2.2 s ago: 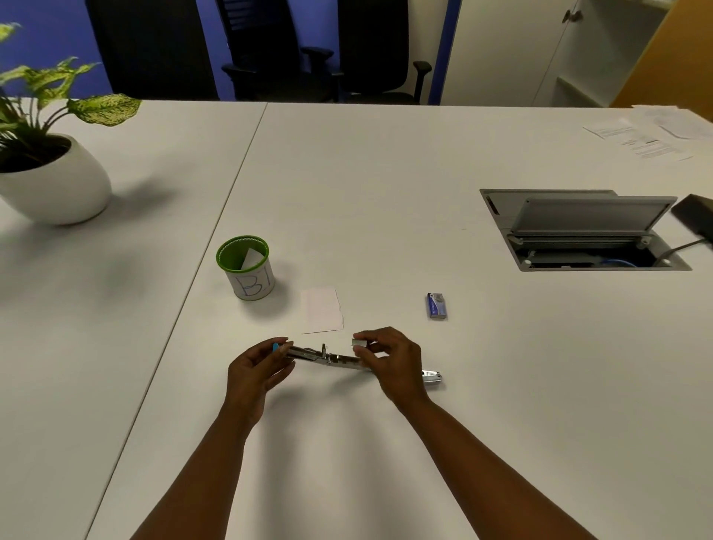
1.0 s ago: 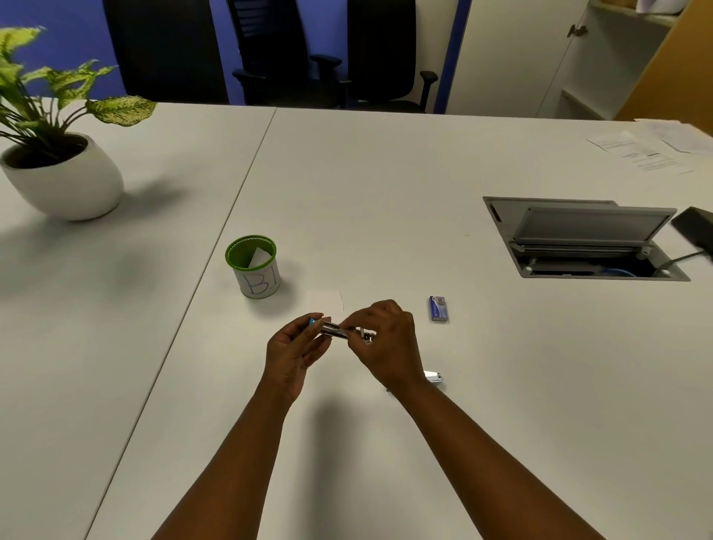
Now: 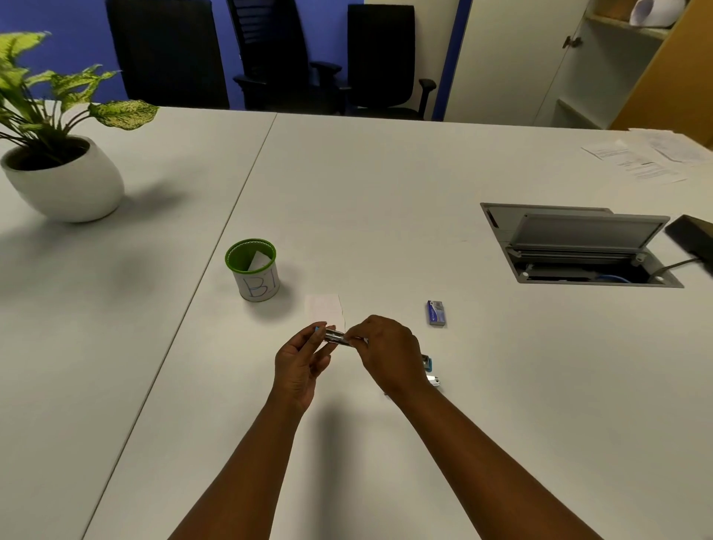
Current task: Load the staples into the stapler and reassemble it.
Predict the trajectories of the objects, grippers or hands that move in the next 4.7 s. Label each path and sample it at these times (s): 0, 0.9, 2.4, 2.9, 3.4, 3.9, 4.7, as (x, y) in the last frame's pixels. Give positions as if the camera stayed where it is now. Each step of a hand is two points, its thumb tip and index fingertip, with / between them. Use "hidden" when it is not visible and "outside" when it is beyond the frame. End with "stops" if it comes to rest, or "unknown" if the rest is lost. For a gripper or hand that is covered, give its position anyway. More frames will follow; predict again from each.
right hand: (351, 330)/(343, 328) (351, 335)/(343, 332) (356, 331)/(351, 329) (359, 336)/(353, 332) (356, 342)/(352, 337) (358, 335)/(358, 335) (361, 336)/(360, 331)

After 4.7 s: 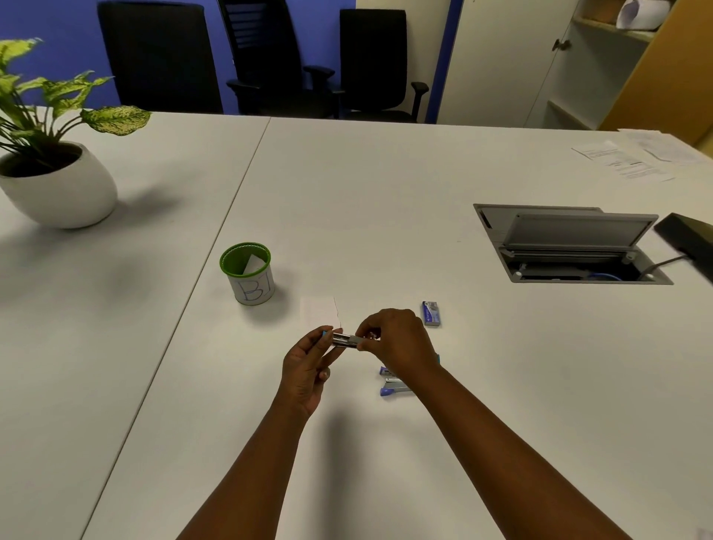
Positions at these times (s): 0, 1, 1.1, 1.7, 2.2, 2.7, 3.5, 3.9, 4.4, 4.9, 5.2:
silver stapler with light blue tips: (350, 341) (360, 334) (361, 334) (351, 328) (342, 327) (345, 328) (357, 334) (364, 345) (385, 364) stops
left hand: (330, 337)/(331, 329) (328, 335)/(335, 328) (332, 336)/(340, 329) (327, 332)/(331, 321) (326, 330)/(329, 318) (326, 329)/(326, 308) (313, 329)/(313, 313) (340, 337)/(345, 320) (316, 343)/(317, 341) (303, 392)/(288, 362) (299, 389)/(286, 361)
right hand: (356, 338)/(355, 332) (368, 340)/(366, 322) (369, 337)/(367, 321) (363, 336)/(346, 302) (365, 331)/(343, 315) (363, 339)/(344, 320) (375, 329)/(375, 310) (355, 320)/(355, 300) (358, 333)/(356, 360) (373, 320)/(359, 347) (370, 323)/(359, 350)

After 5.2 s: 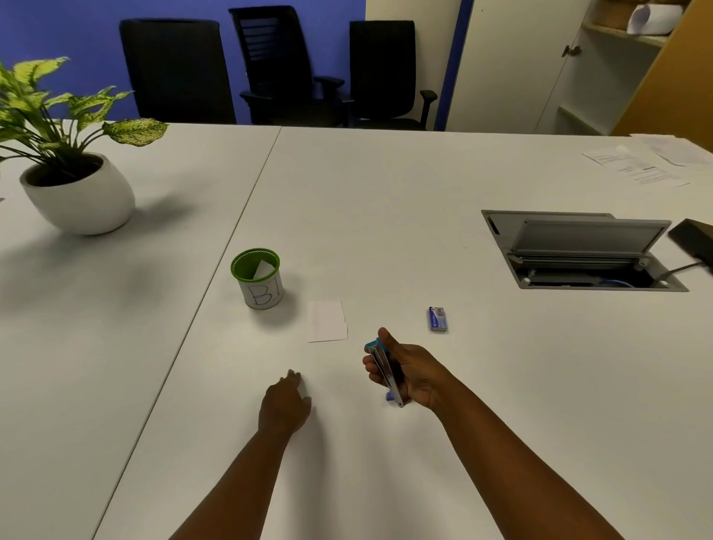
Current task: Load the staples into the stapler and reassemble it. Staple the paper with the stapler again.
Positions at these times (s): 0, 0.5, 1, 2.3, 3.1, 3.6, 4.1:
silver stapler with light blue tips: (385, 370) (390, 371) (344, 382) (352, 387) stops
small white paper: (326, 321) (326, 321) (329, 305) (370, 286) (392, 354) (380, 371) (390, 383)
left hand: (306, 392)/(294, 365) (297, 371)/(296, 355) (319, 334)/(302, 331) (357, 328)/(355, 330) (350, 294)/(362, 310) (362, 318)/(358, 315) (374, 311)/(366, 315)
right hand: (375, 328)/(365, 354) (365, 336)/(366, 346) (336, 385)/(333, 359) (392, 295)/(389, 301) (407, 319)/(389, 308) (393, 315)/(382, 309) (374, 327)/(382, 329)

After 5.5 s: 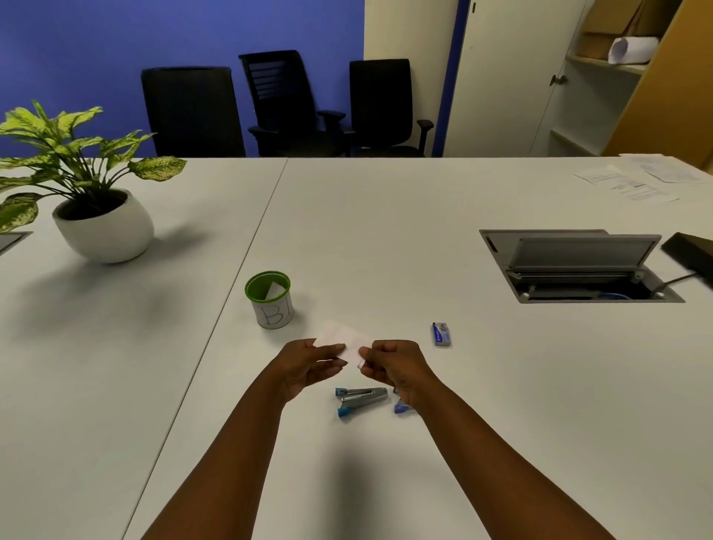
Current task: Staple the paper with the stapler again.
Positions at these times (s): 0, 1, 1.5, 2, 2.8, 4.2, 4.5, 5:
silver stapler with light blue tips: (360, 400) (351, 402) (350, 370) (362, 368) (371, 372) (339, 405) (350, 404) (350, 404)
small white paper: (344, 344) (304, 339) (320, 334) (342, 345) (348, 353) (311, 331) (336, 336) (364, 332)
left hand: (344, 351)/(340, 350) (305, 345)/(301, 345) (323, 341)/(316, 342) (347, 349)/(343, 347) (345, 341)/(344, 350) (309, 340)/(303, 336) (330, 344)/(325, 338) (346, 332)/(349, 338)
right hand: (359, 352)/(363, 354) (358, 415)/(347, 385) (346, 347)/(333, 361) (350, 335)/(343, 349) (354, 341)/(355, 356) (324, 401)/(334, 369) (346, 340)/(346, 329) (372, 336)/(373, 330)

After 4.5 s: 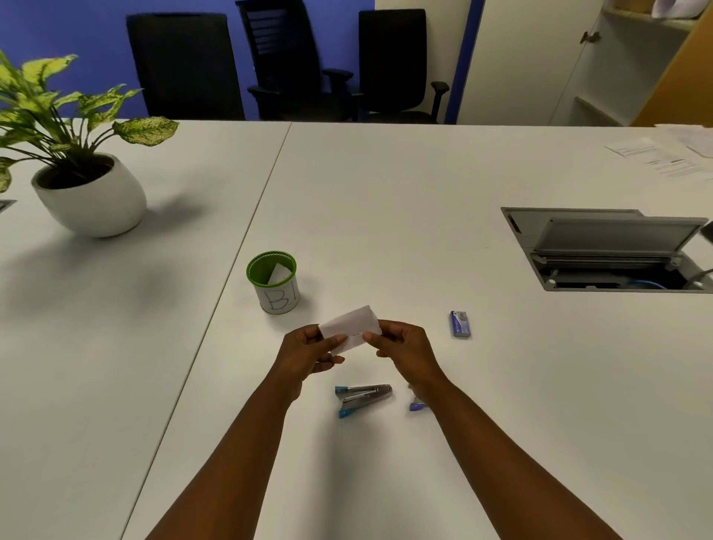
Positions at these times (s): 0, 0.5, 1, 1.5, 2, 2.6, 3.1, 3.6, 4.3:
small white paper: (350, 327) (384, 325) (372, 337) (384, 338) (380, 327) (373, 331) (353, 310) (302, 252) (278, 272)
left hand: (343, 336)/(337, 328) (362, 325)/(365, 330) (364, 328)/(363, 333) (377, 347)/(373, 344) (364, 323)/(369, 319) (376, 339)/(365, 326) (325, 311)/(319, 306) (257, 315)/(254, 279) (252, 321)/(252, 283)
right hand: (362, 334)/(362, 321) (392, 331)/(393, 323) (402, 342)/(394, 318) (401, 332)/(403, 333) (397, 331)/(395, 329) (392, 333)/(392, 332) (375, 314)/(375, 308) (325, 259)/(324, 254) (293, 268)/(291, 265)

